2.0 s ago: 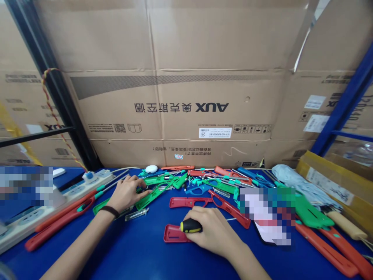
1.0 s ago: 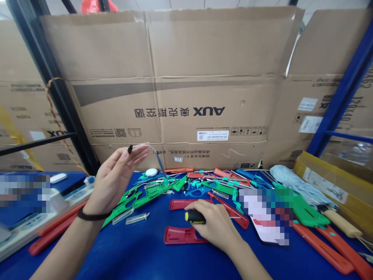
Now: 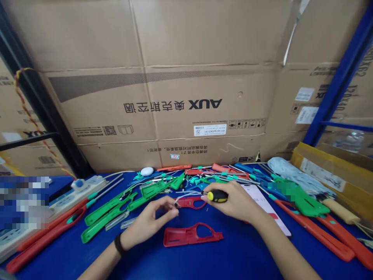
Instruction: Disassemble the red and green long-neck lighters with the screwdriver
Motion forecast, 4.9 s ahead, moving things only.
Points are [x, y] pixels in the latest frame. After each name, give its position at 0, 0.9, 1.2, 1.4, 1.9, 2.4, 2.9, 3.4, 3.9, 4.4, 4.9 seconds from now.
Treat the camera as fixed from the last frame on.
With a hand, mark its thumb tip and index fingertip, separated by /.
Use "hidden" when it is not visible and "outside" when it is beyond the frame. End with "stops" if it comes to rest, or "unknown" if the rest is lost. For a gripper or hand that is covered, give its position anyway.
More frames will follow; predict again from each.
black and yellow screwdriver: [220, 196] [210, 210] [211, 205] [210, 206] [211, 206] [205, 220] [190, 218] [187, 217] [183, 220] [187, 215] [183, 225]
red lighter casing half: [191, 235] [174, 226] [172, 226] [172, 226] [172, 226] [172, 226] [171, 229] [167, 227] [165, 224] [167, 224] [164, 225]
metal lighter neck with wires and igniter: [201, 198] [191, 210] [193, 203] [194, 204] [193, 206] [191, 222] [213, 228] [215, 230] [199, 241] [204, 245] [204, 243]
left hand: [180, 214]/[179, 211] [171, 237]/[174, 218] [170, 223]/[170, 223] [170, 219]/[167, 221] [169, 220]/[169, 220] [170, 215]/[170, 215] [175, 222]/[174, 224] [171, 236]/[170, 218] [172, 236]/[170, 223] [171, 234]/[173, 217] [172, 232]/[172, 227]
right hand: [206, 198]/[205, 196] [197, 214]/[192, 211] [200, 208]/[195, 205] [200, 209]/[196, 207] [196, 210]/[194, 212] [197, 234]/[196, 227] [180, 224]/[177, 218] [182, 223]/[175, 218] [180, 224]/[176, 223] [184, 220]/[182, 222] [180, 224]/[175, 226]

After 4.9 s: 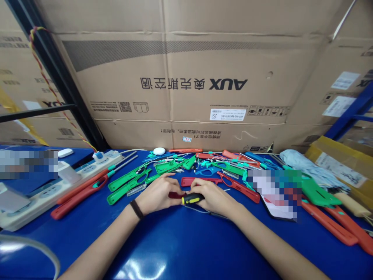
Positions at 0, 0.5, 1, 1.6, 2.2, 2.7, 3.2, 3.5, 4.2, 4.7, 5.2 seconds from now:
black and yellow screwdriver: [196, 198] [219, 212] [216, 201] [212, 202] [215, 200] [215, 203] [218, 206] [222, 205] [226, 202] [225, 197] [225, 195]
red lighter casing half: [179, 197] [187, 197] [185, 196] [191, 199] [193, 200] [193, 202] [195, 200] [196, 201] [193, 198] [185, 196] [186, 196]
metal lighter neck with wires and igniter: [215, 215] [207, 206] [202, 203] [200, 202] [200, 203] [201, 205] [203, 205] [207, 205] [209, 203] [209, 199] [210, 197]
left hand: [186, 203]/[185, 199] [187, 203]/[186, 201] [187, 205]/[187, 195] [194, 205]/[200, 196] [194, 204]/[202, 201] [194, 204]/[197, 205] [195, 204]/[196, 207] [194, 205]/[196, 208] [190, 204]/[194, 206] [183, 200]/[188, 203] [183, 200]/[188, 202]
right hand: [193, 197]/[188, 199] [216, 217]/[212, 211] [212, 204]/[205, 203] [209, 207]/[204, 204] [213, 206]/[207, 203] [213, 209]/[205, 205] [214, 210]/[204, 206] [217, 211]/[209, 204] [222, 210]/[212, 201] [219, 202]/[214, 197] [217, 199]/[216, 199]

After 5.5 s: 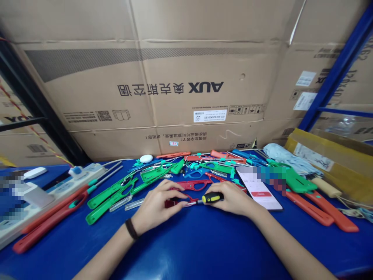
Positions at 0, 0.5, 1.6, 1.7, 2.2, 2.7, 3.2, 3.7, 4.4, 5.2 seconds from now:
black and yellow screwdriver: [215, 198] [213, 197] [211, 196] [211, 196] [212, 198] [209, 200] [209, 206] [209, 216] [210, 218] [208, 215]
left hand: [185, 205]/[188, 201] [193, 201]/[195, 202] [188, 204]/[191, 200] [189, 205]/[192, 204] [188, 208]/[194, 208] [188, 208]/[194, 207] [188, 209]/[194, 205] [189, 208]/[195, 208] [190, 208]/[194, 211] [189, 210]/[196, 211]
right hand: [211, 202]/[204, 201] [210, 201]/[203, 198] [210, 199]/[202, 197] [210, 199]/[202, 197] [210, 200]/[201, 198] [209, 201]/[199, 200] [213, 204]/[196, 203] [219, 210]/[197, 206] [218, 213]/[197, 205] [218, 213]/[201, 208]

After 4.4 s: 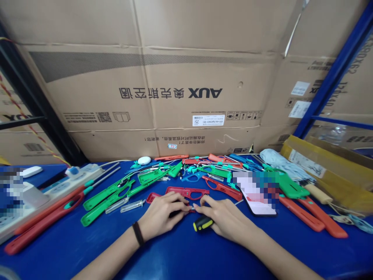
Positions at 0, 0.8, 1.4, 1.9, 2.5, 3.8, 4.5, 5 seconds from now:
black and yellow screwdriver: [206, 222] [203, 220] [209, 222] [208, 172] [200, 197] [184, 210] [185, 205] [185, 206]
red lighter casing half: [176, 210] [175, 211] [176, 212] [171, 213] [173, 212] [169, 211] stops
metal lighter neck with wires and igniter: [195, 209] [196, 210] [195, 211] [204, 212] [205, 210] [206, 207] [222, 206] [222, 206]
clear lighter fuel tank: [133, 205] [133, 205] [133, 205] [133, 205] [133, 205] [131, 208] [158, 214] [158, 213]
left hand: [186, 212]/[190, 215] [185, 214]/[192, 215] [187, 215]/[193, 207] [181, 233]/[188, 205] [177, 217]/[183, 211] [139, 209]/[138, 206] [160, 219]/[166, 213] [160, 220]/[166, 214]
right hand: [213, 218]/[193, 209] [214, 218]/[197, 213] [219, 220]/[195, 211] [192, 175]/[196, 172] [194, 212]/[195, 209] [181, 218]/[174, 215] [174, 217]/[179, 214] [175, 216]/[176, 213]

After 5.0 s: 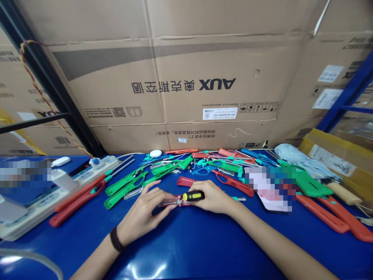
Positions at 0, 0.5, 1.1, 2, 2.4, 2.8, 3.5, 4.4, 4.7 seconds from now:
black and yellow screwdriver: [196, 196] [195, 197] [193, 197] [197, 195] [196, 196] [198, 193] [210, 180] [213, 173] [220, 168]
red lighter casing half: [188, 182] [188, 182] [188, 182] [188, 182] [188, 182] [188, 182] [193, 184] [181, 176] [188, 184]
metal lighter neck with wires and igniter: [233, 198] [233, 198] [232, 199] [234, 199] [234, 200] [228, 200] [214, 202] stops
left hand: [173, 207]/[178, 202] [174, 207]/[178, 202] [175, 207]/[179, 202] [173, 204]/[177, 199] [171, 204]/[175, 198] [172, 208]/[179, 207] [160, 190]/[165, 185] [171, 180]/[173, 178] [177, 172]/[179, 173]
right hand: [186, 204]/[187, 202] [188, 203]/[187, 201] [192, 201]/[186, 200] [192, 199]/[190, 199] [192, 200]/[188, 198] [195, 196]/[190, 196] [200, 182]/[202, 180] [217, 175]/[204, 169] [214, 168]/[212, 162]

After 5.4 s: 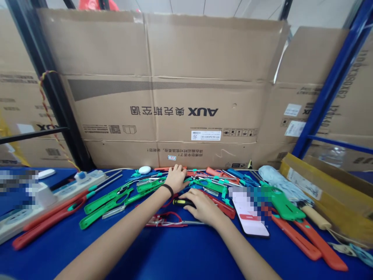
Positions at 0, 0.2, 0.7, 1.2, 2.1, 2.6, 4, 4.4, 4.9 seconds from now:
black and yellow screwdriver: [185, 202] [186, 197] [186, 202] [183, 212] [182, 214] [184, 209] [182, 221] [185, 217] [184, 218]
small teal lighter trigger: hidden hidden [169, 203] [169, 205] [169, 211] [170, 210] [167, 222] stops
left hand: [190, 181]/[188, 177] [191, 177]/[190, 173] [174, 201]/[172, 202] [172, 210]/[170, 203] [166, 214]/[169, 208] [166, 213]/[169, 214] [157, 229]/[161, 222] stops
right hand: [186, 208]/[179, 200] [189, 202]/[182, 194] [181, 205]/[178, 198] [177, 217]/[171, 204] [172, 222]/[170, 210] [176, 216]/[170, 204] [183, 223]/[179, 225] [185, 220]/[182, 221] [183, 221]/[179, 223]

